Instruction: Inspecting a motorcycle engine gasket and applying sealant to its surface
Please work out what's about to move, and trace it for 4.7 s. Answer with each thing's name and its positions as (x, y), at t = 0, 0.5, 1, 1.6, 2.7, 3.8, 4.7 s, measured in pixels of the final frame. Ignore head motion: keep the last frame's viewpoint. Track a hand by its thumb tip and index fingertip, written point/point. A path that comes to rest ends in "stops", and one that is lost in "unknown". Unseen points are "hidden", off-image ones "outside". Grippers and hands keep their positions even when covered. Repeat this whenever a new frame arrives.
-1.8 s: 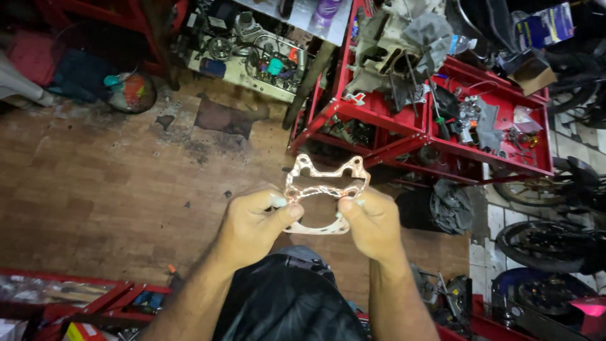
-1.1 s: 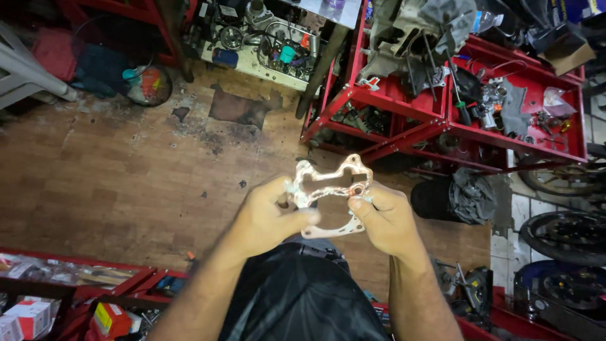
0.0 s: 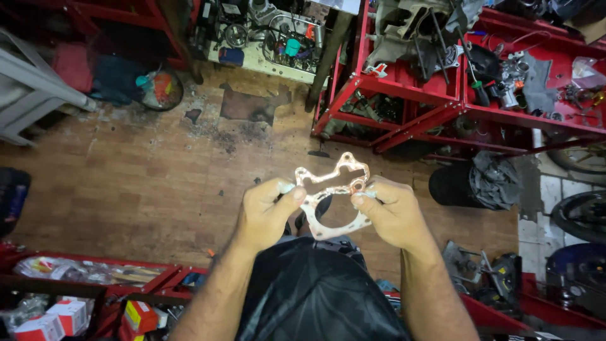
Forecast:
copper-colored engine gasket: (333, 194) (334, 209) (342, 217) (348, 203) (369, 214) (372, 222) (370, 216)
left hand: (302, 191)/(297, 199) (305, 207)/(309, 210) (310, 213)/(314, 219) (330, 202)/(322, 202) (367, 212)/(338, 217) (369, 220)/(340, 226) (359, 217)/(336, 228)
right hand: (353, 196)/(366, 214) (360, 209)/(371, 221) (366, 216)/(378, 226) (363, 220)/(372, 205) (384, 209)/(388, 216) (370, 223)/(381, 230) (371, 224)/(371, 220)

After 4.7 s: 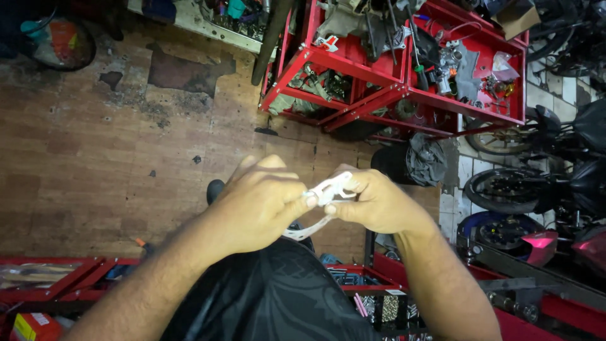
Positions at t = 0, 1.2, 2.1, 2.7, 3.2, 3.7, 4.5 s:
copper-colored engine gasket: (322, 202) (333, 185) (328, 183) (337, 180) (331, 177) (348, 181) (345, 172)
left hand: (310, 204)/(285, 215) (316, 192)/(311, 205) (330, 187)/(311, 188) (330, 180)/(316, 192) (324, 175)/(313, 186) (336, 177)/(306, 187) (328, 185)/(301, 195)
right hand: (323, 210)/(322, 205) (317, 191)/(329, 191) (339, 182)/(335, 196) (351, 175)/(341, 185) (342, 182)/(343, 190) (337, 183)/(342, 183) (370, 176)/(368, 194)

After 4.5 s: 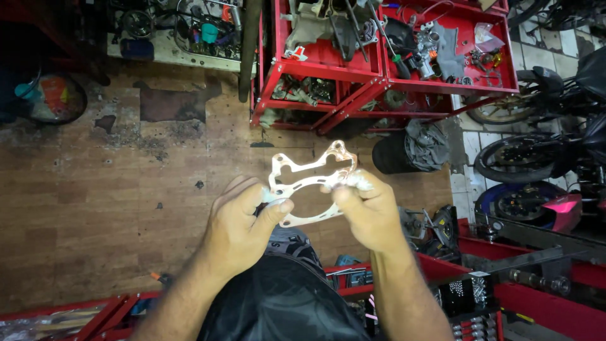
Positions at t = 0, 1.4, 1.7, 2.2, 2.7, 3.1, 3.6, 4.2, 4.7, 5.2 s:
copper-colored engine gasket: (311, 183) (305, 189) (304, 197) (297, 211) (294, 213) (294, 214) (285, 219) (288, 218) (294, 219) (294, 220)
left hand: (292, 200)/(270, 214) (272, 207)/(251, 224) (272, 216)/(256, 227) (271, 215)/(260, 223) (271, 218)/(248, 231) (272, 220)/(249, 232) (268, 222)/(240, 235) (289, 213)/(260, 222) (285, 210)/(291, 206) (276, 199)/(266, 212)
right hand: (337, 182)/(338, 201) (342, 190)/(340, 195) (345, 195)/(345, 195) (333, 208)/(333, 203) (333, 204)/(334, 204) (325, 203)/(330, 203) (320, 210)/(320, 213) (301, 222)/(308, 217) (307, 223)/(302, 215) (323, 200)/(308, 203)

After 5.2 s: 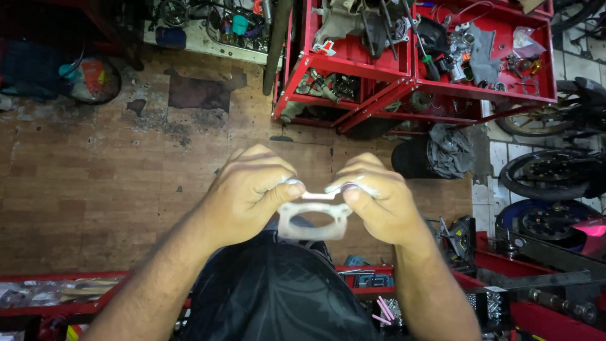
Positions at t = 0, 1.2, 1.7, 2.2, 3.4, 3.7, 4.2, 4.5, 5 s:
copper-colored engine gasket: (315, 207) (324, 178) (329, 183) (324, 179) (328, 174) (334, 169) (330, 163) stops
left hand: (300, 184)/(289, 197) (300, 179)/(280, 204) (304, 188)/(284, 212) (300, 189)/(275, 205) (302, 181)/(284, 202) (306, 187)/(296, 203) (314, 192)/(290, 207) (304, 190)/(276, 206) (302, 189)/(277, 205)
right hand: (346, 189)/(330, 192) (349, 186)/(350, 185) (366, 183)/(363, 195) (359, 180)/(352, 188) (332, 206)/(337, 198) (345, 194)/(350, 196) (350, 187)/(354, 203) (331, 206)/(341, 203) (333, 201)/(345, 208)

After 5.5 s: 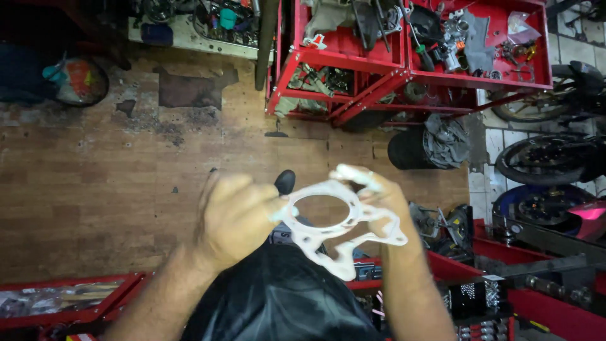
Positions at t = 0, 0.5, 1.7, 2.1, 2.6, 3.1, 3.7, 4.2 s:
copper-colored engine gasket: (336, 227) (314, 226) (320, 213) (311, 209) (308, 206) (306, 206) (305, 205) (300, 203)
left hand: (285, 207)/(287, 204) (274, 195)/(271, 193) (303, 217)/(276, 239) (295, 210)/(271, 232) (294, 209)/(274, 229) (293, 210)/(276, 228) (295, 209)/(275, 228) (287, 209)/(279, 223)
right hand: (355, 194)/(340, 183) (334, 215)/(340, 212) (316, 228)/(316, 226) (337, 219)/(341, 229) (325, 217)/(331, 221) (315, 219)/(319, 211) (313, 219)/(319, 220) (334, 214)/(336, 211)

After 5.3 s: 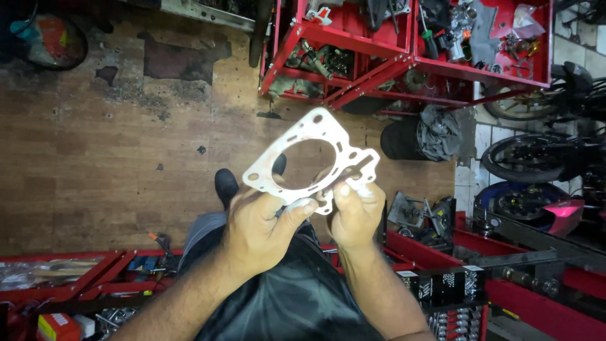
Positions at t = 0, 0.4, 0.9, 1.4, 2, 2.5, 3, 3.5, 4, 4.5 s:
copper-colored engine gasket: (312, 169) (305, 167) (291, 163) (274, 133) (248, 66) (302, 31) (346, 74) (331, 121) (298, 163) (344, 193)
left hand: (311, 200)/(294, 206) (302, 198)/(290, 204) (284, 199)/(283, 192) (264, 161)/(265, 158) (235, 92)/(238, 91) (297, 48)/(297, 47) (333, 63)/(318, 83) (321, 105)/(314, 109) (287, 147)/(278, 163) (335, 185)/(326, 191)
right hand: (333, 181)/(330, 186) (342, 183)/(335, 185) (354, 177)/(339, 170) (314, 143)/(318, 142) (310, 82)/(303, 96) (365, 40)/(345, 56) (384, 91)/(363, 92) (360, 109)/(355, 116) (323, 153)/(319, 158) (352, 188)/(356, 186)

